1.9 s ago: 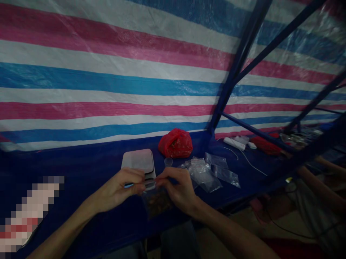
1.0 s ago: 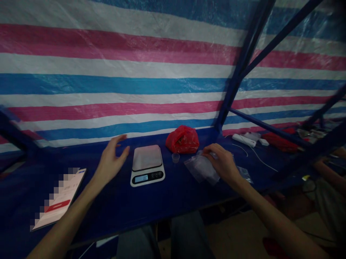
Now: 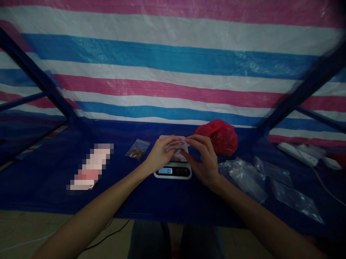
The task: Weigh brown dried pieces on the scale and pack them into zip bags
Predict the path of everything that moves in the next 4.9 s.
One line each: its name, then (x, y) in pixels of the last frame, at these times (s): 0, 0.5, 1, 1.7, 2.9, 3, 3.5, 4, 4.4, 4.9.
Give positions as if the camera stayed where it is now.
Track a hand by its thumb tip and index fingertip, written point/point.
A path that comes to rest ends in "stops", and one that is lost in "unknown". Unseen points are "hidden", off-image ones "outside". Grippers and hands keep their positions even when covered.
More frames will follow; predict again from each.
left hand: (180, 147)/(184, 143) (184, 147)/(186, 136) (185, 151)/(185, 143) (172, 150)/(183, 145) (176, 144)/(180, 139) (177, 145)/(180, 139) (177, 146)/(179, 139) (178, 149)/(180, 140) (179, 149)/(176, 140) (174, 143)/(181, 138)
right hand: (186, 151)/(184, 140) (247, 157)/(244, 157) (192, 161)/(182, 154) (179, 162)/(174, 158) (215, 133)/(211, 134) (211, 135)/(211, 135) (218, 130)/(216, 132) (216, 139)/(211, 137) (211, 138)/(207, 142) (215, 140)/(206, 135)

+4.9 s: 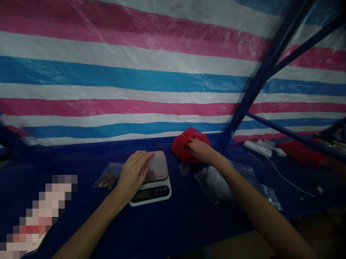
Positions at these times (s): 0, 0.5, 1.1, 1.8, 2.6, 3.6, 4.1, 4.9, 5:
clear zip bag: (149, 171) (150, 168) (142, 167) (139, 167) (135, 167) (144, 168) (144, 168) stops
left hand: (149, 162)/(155, 156) (157, 166)/(153, 158) (150, 159)/(148, 161) (149, 159)/(147, 158) (149, 157)/(144, 156) (153, 158)/(151, 157) (154, 164)/(150, 160) (155, 163)/(151, 161) (154, 164)/(149, 163)
right hand: (191, 150)/(183, 146) (190, 144)/(184, 144) (189, 143)/(185, 145) (139, 158)/(130, 163) (126, 153)/(109, 161) (195, 148)/(187, 145) (193, 140)/(191, 139) (139, 162)/(131, 161) (140, 162)/(131, 163)

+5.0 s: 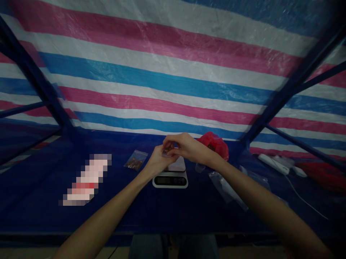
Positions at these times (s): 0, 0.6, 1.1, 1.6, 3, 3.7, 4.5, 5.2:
clear zip bag: (168, 156) (165, 155) (170, 157) (169, 158) (225, 140) (227, 143) (236, 183) (233, 183)
left hand: (179, 155)/(173, 154) (175, 149)/(171, 145) (177, 147)/(177, 146) (177, 148)/(173, 145) unknown
right hand: (169, 151)/(163, 150) (218, 138)/(211, 143) (210, 151)/(202, 145) (211, 148)/(205, 142) (230, 135)/(225, 131) (231, 135)/(229, 136) (254, 192)/(238, 190) (214, 150)/(209, 149)

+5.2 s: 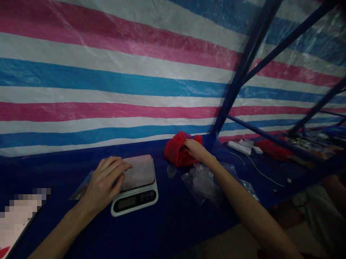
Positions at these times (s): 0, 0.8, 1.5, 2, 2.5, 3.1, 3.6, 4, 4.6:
left hand: (123, 171)/(132, 168) (125, 174)/(134, 173) (128, 177)/(136, 177) (128, 178)/(136, 180) (126, 175)/(133, 177) (122, 173)/(129, 174) (124, 174)/(131, 175) stops
right hand: (186, 149)/(181, 148) (173, 159)/(171, 157) (170, 174)/(166, 168) (180, 144)/(179, 149) (186, 151)/(181, 151) (173, 155)/(171, 156) (171, 164)/(169, 162) (188, 152)/(182, 152) (187, 141)/(184, 141)

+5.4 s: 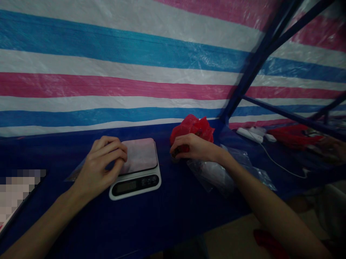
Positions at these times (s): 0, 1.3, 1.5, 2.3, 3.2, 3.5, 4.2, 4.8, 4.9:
small clear plastic cup: (176, 156) (176, 156) (176, 156) (176, 156) (176, 156) (176, 156) (176, 156) (173, 148) (163, 148)
left hand: (123, 156)/(125, 163) (119, 154)/(122, 162) (118, 153)/(121, 161) (120, 154)/(123, 161) (118, 154)/(122, 161) (114, 148)/(122, 149) (109, 147)/(115, 136) (105, 144)/(111, 134) (102, 143)/(108, 132)
right hand: (176, 159)/(171, 156) (195, 132)/(190, 133) (197, 122)/(195, 125) (174, 154)/(171, 153) (176, 142)/(170, 143) (168, 173)/(157, 167) (165, 174)/(156, 175) (168, 154)/(166, 134) (159, 152)/(157, 130)

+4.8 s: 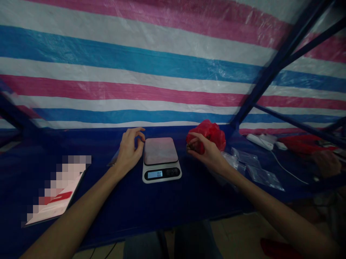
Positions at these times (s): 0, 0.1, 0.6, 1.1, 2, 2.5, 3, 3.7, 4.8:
clear zip bag: (229, 163) (229, 163) (229, 163) (229, 167) (161, 161) (145, 150) (147, 150) (149, 152) (150, 151)
small clear plastic cup: (192, 146) (184, 145) (162, 151) (162, 151) (162, 151) (162, 150) (162, 149) (161, 152) (159, 142)
left hand: (139, 139)/(144, 131) (137, 137)/(142, 130) (136, 138)/(140, 129) (131, 137)/(134, 128) (158, 155)/(164, 149) (146, 146)/(149, 143) (149, 147)/(149, 146) (153, 151)/(153, 148) (152, 151)/(155, 147)
right hand: (188, 151)/(186, 135) (181, 148)/(180, 130) (200, 150)/(194, 141) (227, 153)/(227, 156) (173, 161)/(161, 160) (159, 153)/(162, 141) (157, 156)/(158, 147) (156, 161)/(158, 149) (168, 146)/(153, 137)

